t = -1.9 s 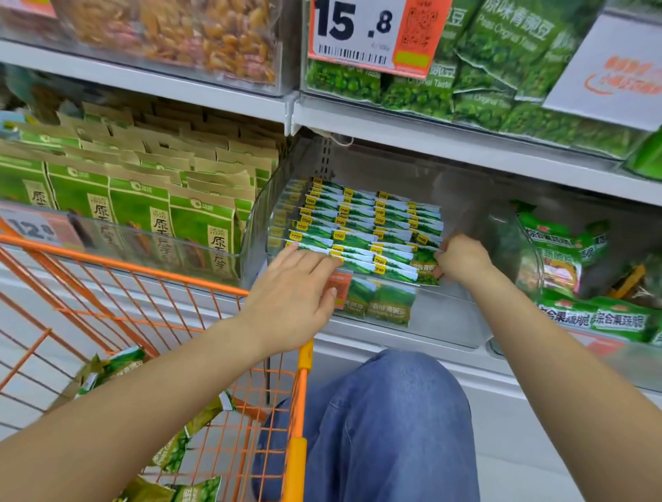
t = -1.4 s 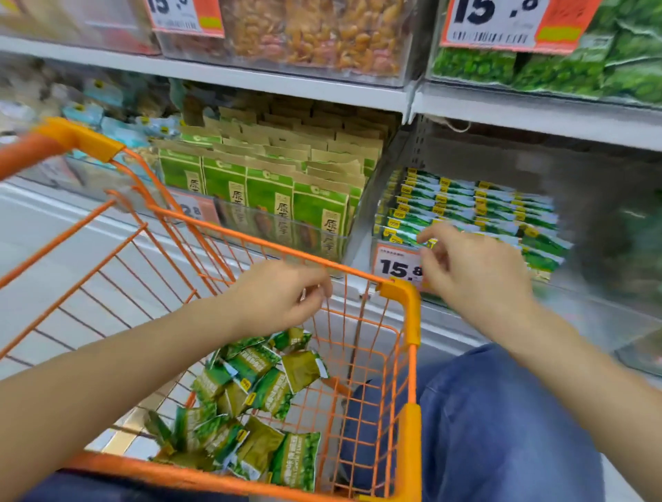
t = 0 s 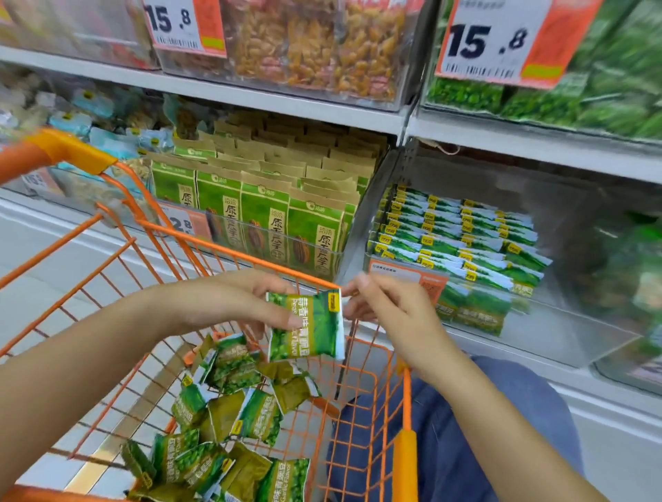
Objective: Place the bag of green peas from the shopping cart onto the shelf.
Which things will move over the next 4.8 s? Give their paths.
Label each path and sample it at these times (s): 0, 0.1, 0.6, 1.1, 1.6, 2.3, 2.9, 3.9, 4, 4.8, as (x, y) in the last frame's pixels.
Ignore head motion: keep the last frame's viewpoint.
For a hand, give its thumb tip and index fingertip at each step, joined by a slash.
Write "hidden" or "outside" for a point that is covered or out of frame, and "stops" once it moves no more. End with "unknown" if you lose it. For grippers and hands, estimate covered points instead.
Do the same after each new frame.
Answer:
green pea snack packet: (305, 325) (342, 297) (540, 252) (528, 283) (519, 284) (519, 282) (525, 273) stops
left hand: (312, 329)/(311, 319) (341, 312)/(343, 302) (449, 281)/(433, 256) (433, 286)/(421, 277) (432, 283)/(421, 276) (432, 281)/(423, 274) (430, 282)/(421, 275) (432, 283)/(424, 273) (433, 283)/(424, 272) (217, 409)/(226, 395)
right hand: (353, 274)/(337, 298) (381, 259)/(362, 281) (538, 242)/(574, 274) (522, 287)/(539, 271) (513, 297)/(532, 271) (510, 298)/(528, 273) (516, 291)/(557, 249) (517, 284)/(519, 236) (525, 284)/(508, 238) (299, 385)/(283, 363)

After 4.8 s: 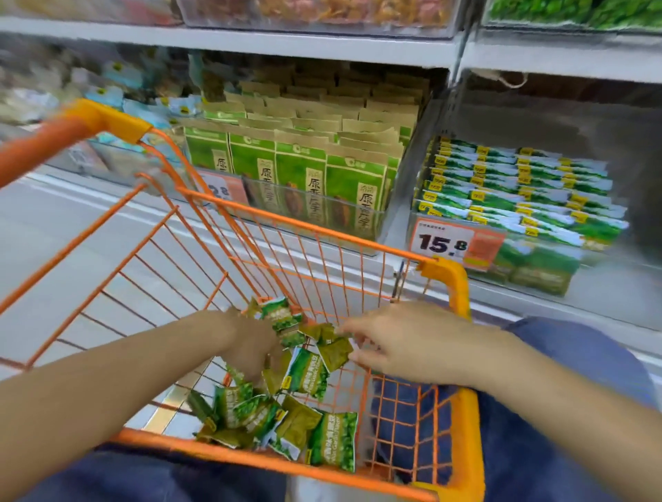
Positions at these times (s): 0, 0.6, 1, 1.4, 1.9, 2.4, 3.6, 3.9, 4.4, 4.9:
green pea snack packet: (259, 416) (294, 397) (380, 238) (522, 184) (632, 200) (604, 235) stops
green pea snack packet: hidden hidden hidden hidden hidden hidden (324, 335) (310, 338) (324, 315) (429, 263)
left hand: (266, 369)/(272, 356) (290, 369)/(301, 372) (347, 217)/(351, 226) (444, 204)/(452, 224) (576, 230)/(549, 200) (528, 243)/(498, 206) (322, 345)/(325, 330) (312, 343)/(325, 314) (302, 298)/(307, 301) (396, 236)/(410, 228)
right hand: (345, 347)/(327, 325) (341, 318)/(331, 299) (405, 217)/(421, 262) (570, 153)/(552, 197) (659, 183)/(645, 184) (630, 218)/(621, 227) (378, 293)/(365, 286) (364, 301)/(353, 276) (372, 289)/(364, 274) (425, 242)/(412, 246)

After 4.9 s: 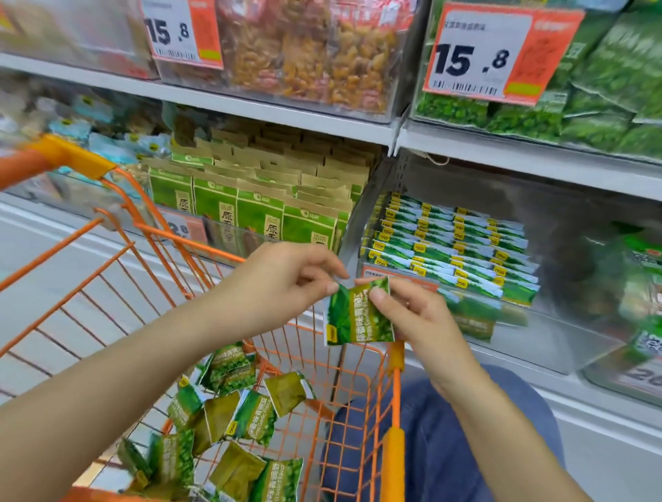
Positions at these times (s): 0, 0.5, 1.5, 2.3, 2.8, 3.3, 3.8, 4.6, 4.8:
green pea snack packet: (359, 313) (436, 284) (524, 290) (519, 303) (521, 312) (521, 312) (521, 312) (521, 312) hidden
green pea snack packet: (253, 417) (253, 417) (253, 417) (253, 417) (253, 417) (261, 419) (305, 320) (562, 264) (533, 296)
left hand: (338, 284)/(350, 278) (402, 255)/(398, 243) (422, 288)/(408, 271) (412, 285)/(416, 255) (237, 366)/(246, 369) (257, 427)/(266, 376) (306, 329)/(305, 322) (444, 287)/(418, 249) (438, 292)/(419, 250)
right hand: (363, 290)/(352, 294) (437, 293)/(437, 290) (518, 298)/(530, 281) (516, 298)/(532, 295) (323, 312)/(320, 307) (314, 333)/(318, 322) (311, 302)/(306, 320) (555, 273)/(569, 257) (538, 298)/(544, 295)

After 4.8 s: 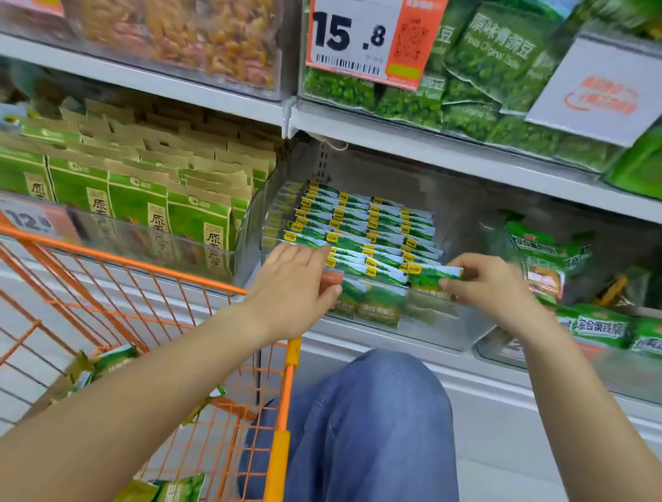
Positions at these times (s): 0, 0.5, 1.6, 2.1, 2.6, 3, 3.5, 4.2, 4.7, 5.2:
green pea snack packet: (431, 282) (421, 306) stops
green pea snack packet: hidden hidden hidden hidden (153, 390) (295, 279) (406, 257) (445, 212) (443, 227) (443, 228)
right hand: (437, 282)/(441, 280) (441, 295)/(437, 306) (220, 338)/(220, 324) (217, 333)/(214, 316) (247, 311)/(243, 295) (289, 267)/(288, 257) (429, 269)/(437, 244) (502, 236)/(507, 221) (502, 237)/(509, 219) (490, 231)/(490, 219)

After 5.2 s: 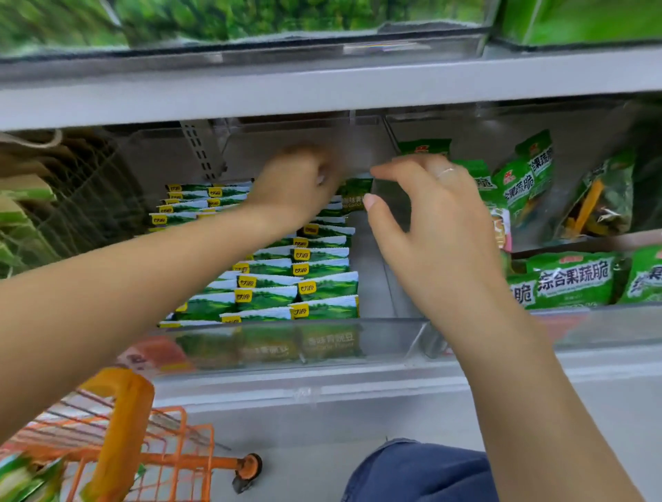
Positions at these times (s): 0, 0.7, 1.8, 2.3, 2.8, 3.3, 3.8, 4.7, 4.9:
green pea snack packet: outside outside outside outside (307, 181) (353, 188) (357, 203) (359, 195) (359, 195)
green pea snack packet: (119, 493) (119, 493) (119, 493) (119, 493) (119, 493) hidden hidden (126, 479) (141, 466)
left hand: (336, 167)/(340, 168) outside outside (63, 325)/(100, 274) (319, 186)/(310, 172) (342, 181)/(335, 155) (358, 186)/(348, 177) outside/(115, 457) (125, 501)/(115, 451)
right hand: (370, 191)/(373, 169) outside outside (142, 304)/(123, 300) (397, 211)/(417, 179) (381, 193)/(390, 170) (366, 205)/(383, 177) (54, 460)/(93, 446) (57, 461)/(88, 452)

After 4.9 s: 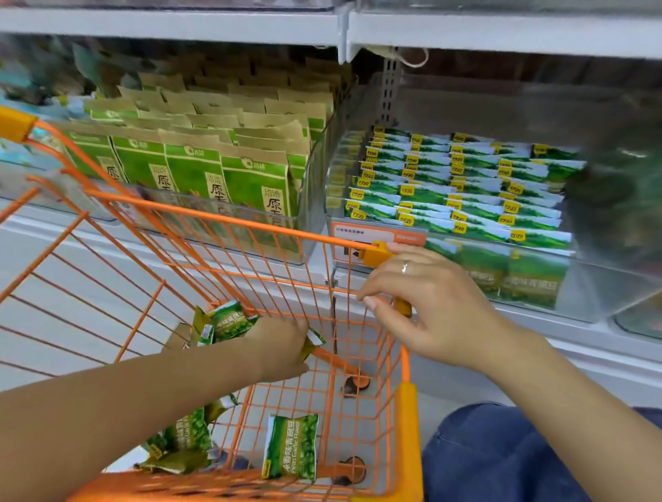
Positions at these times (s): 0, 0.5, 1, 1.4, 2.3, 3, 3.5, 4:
green pea snack packet: (308, 342) (339, 300) (463, 210) (527, 167) (570, 148) (559, 183) (570, 177) (570, 177)
left hand: (307, 359)/(297, 323) (351, 316)/(361, 290) (462, 183)/(464, 210) (510, 122)/(518, 174) (557, 138)/(547, 138) (567, 158)/(545, 163) (387, 258)/(388, 260) (287, 424)/(295, 395)
right hand: (367, 292)/(363, 298) (357, 283)/(340, 257) (498, 196)/(481, 219) (499, 215)/(488, 234) outside outside (416, 279)/(398, 273) (336, 338)/(334, 338)

